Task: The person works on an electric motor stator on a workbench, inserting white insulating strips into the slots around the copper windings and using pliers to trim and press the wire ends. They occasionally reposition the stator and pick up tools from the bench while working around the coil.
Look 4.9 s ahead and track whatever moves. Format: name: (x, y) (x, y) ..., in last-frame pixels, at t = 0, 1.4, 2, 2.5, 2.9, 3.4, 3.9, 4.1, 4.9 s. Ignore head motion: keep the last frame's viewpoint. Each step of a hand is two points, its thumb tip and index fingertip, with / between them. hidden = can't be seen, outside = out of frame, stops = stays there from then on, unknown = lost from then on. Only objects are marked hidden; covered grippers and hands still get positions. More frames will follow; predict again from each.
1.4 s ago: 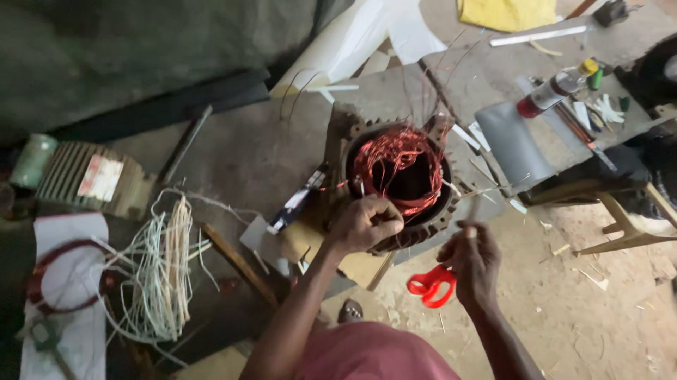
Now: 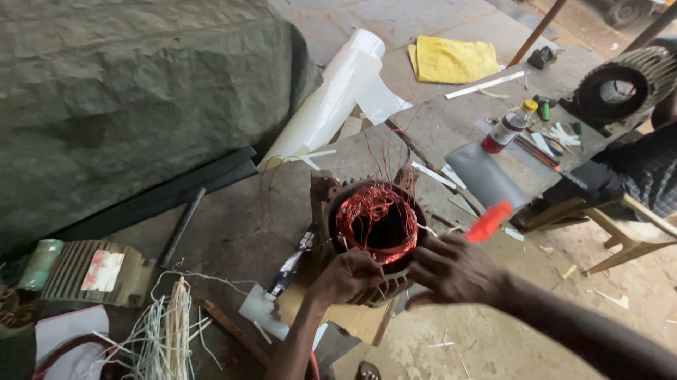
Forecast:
red-handled scissors: (471, 239) (412, 300) (445, 224) (453, 272) (444, 282) (433, 292) (434, 273) (436, 274) (426, 302)
right hand: (410, 298)/(409, 267) (412, 270)/(402, 279) (397, 283)/(399, 260) (394, 289)/(406, 263) (429, 274)/(436, 267) (395, 281)/(400, 277) (397, 284)/(389, 277) (398, 288)/(390, 276) (410, 275)/(414, 281)

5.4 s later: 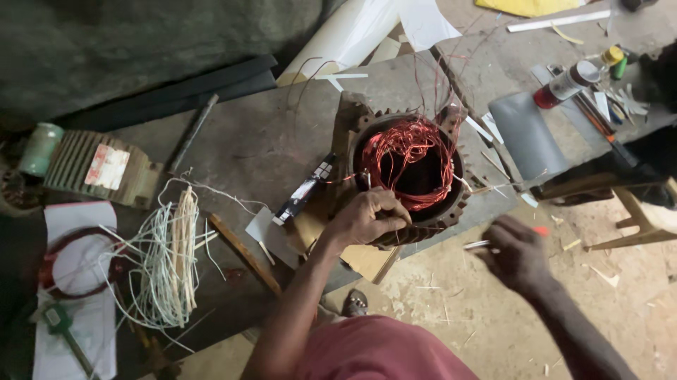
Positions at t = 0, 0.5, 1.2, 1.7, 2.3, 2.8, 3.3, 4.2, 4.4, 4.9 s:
red-handled scissors: (506, 239) (566, 220) (494, 284) (507, 300) (514, 192) (479, 158) (513, 244) (472, 182) stops
left hand: (403, 226)/(406, 221) (409, 225)/(413, 218) (408, 220)/(409, 216) (409, 225)/(409, 222) (398, 226)/(401, 220) (401, 222)/(405, 214) (399, 213)/(401, 209) (374, 228)/(374, 222) (382, 228)/(377, 220) (385, 224)/(384, 218)
right hand: (451, 248)/(471, 236) (482, 264)/(494, 244) (485, 249)/(490, 225) (518, 255)/(518, 237) (439, 241)/(453, 218) (439, 240)/(441, 208) (463, 276)/(477, 255) (429, 212)/(405, 215) (392, 215)/(383, 227) (393, 234)/(393, 239)

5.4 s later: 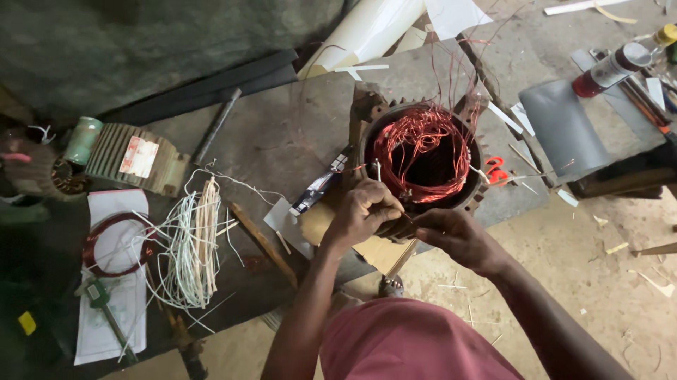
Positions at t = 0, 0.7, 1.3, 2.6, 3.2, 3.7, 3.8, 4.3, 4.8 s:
left hand: (401, 215)/(399, 208) (394, 217)/(391, 210) (408, 216)/(406, 211) (383, 204)/(390, 199) (395, 215)/(401, 215) (401, 221)/(401, 217) (403, 219)/(402, 216) (403, 228)/(407, 224) (417, 219)/(409, 225)
right hand: (420, 235)/(409, 228) (434, 229)/(430, 221) (422, 232)/(422, 217) (419, 222)/(417, 220) (423, 243)/(426, 236) (517, 206)/(525, 202) (496, 228)/(502, 230) (418, 231)/(401, 243) (420, 230)/(404, 244)

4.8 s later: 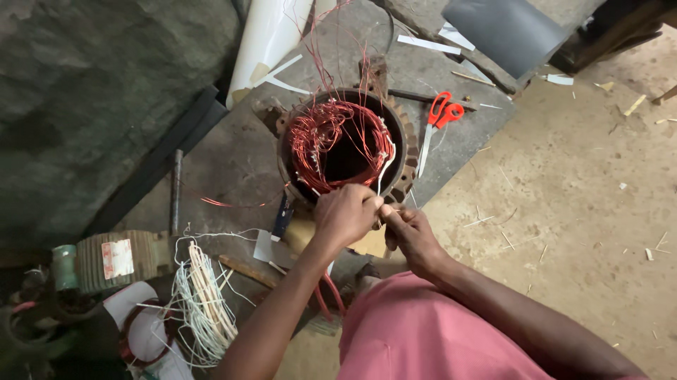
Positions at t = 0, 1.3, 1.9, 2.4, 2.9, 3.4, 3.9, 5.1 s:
red-handled pliers: (326, 291) (326, 291) (326, 291) (326, 291) (326, 291) (326, 291) (326, 291) (297, 296)
left hand: (379, 199)/(377, 206) (381, 204)/(382, 201) (387, 199)/(388, 195) (382, 200)/(385, 196) (384, 199)/(387, 197) (392, 199)/(395, 196) (334, 231)/(332, 220) (308, 304)/(314, 307)
right hand: (388, 207)/(380, 226) (387, 219)/(395, 210) (397, 223)/(404, 210) (396, 222)/(407, 215) (399, 212)/(398, 213) (402, 215)/(406, 219) (470, 263)/(476, 269) (468, 267)/(468, 257)

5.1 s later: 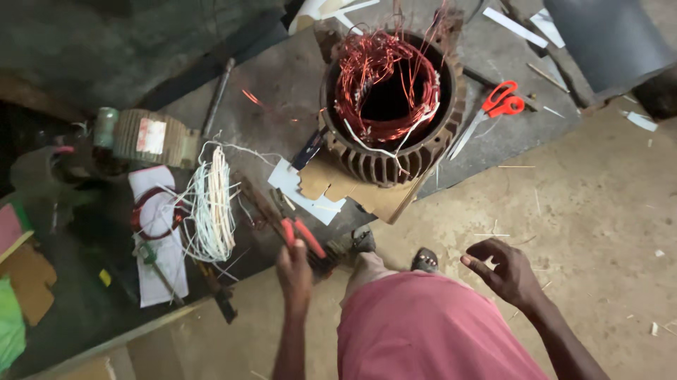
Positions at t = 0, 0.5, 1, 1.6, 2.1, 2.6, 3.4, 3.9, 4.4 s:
red-handled pliers: (295, 229) (485, 243) (508, 248) (415, 223) (411, 224) (427, 233) (418, 242) (424, 216) (425, 220)
left hand: (302, 238)/(307, 244) (425, 258)/(420, 252) (383, 156)/(378, 149) (397, 163)/(384, 161) (399, 162)/(386, 163) (405, 160)/(392, 160) stops
right hand: (464, 259)/(468, 252) (476, 227)/(473, 213) (501, 265)/(500, 257) (414, 251)/(408, 233) (414, 251)/(415, 255) (433, 261)/(436, 238) (431, 258)/(413, 245) (423, 253)/(429, 220) (422, 253)/(429, 226)

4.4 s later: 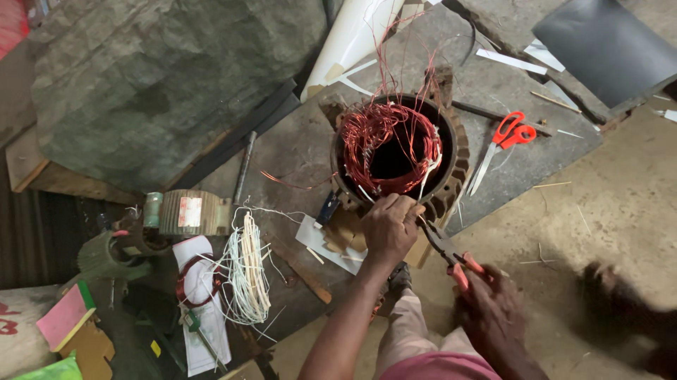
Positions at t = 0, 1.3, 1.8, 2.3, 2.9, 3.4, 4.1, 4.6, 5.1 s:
red-handled pliers: (455, 262) (457, 264) (469, 279) (460, 261) (472, 286) (448, 229) (446, 227) (443, 227) (451, 229)
right hand: (458, 297)/(459, 268) (458, 298)/(456, 296) (480, 316)/(481, 283) (471, 295)/(473, 277) (482, 311)/(468, 303) (438, 255)/(451, 232) (447, 238)/(476, 212) (447, 243)/(458, 222) (452, 248)/(463, 236)

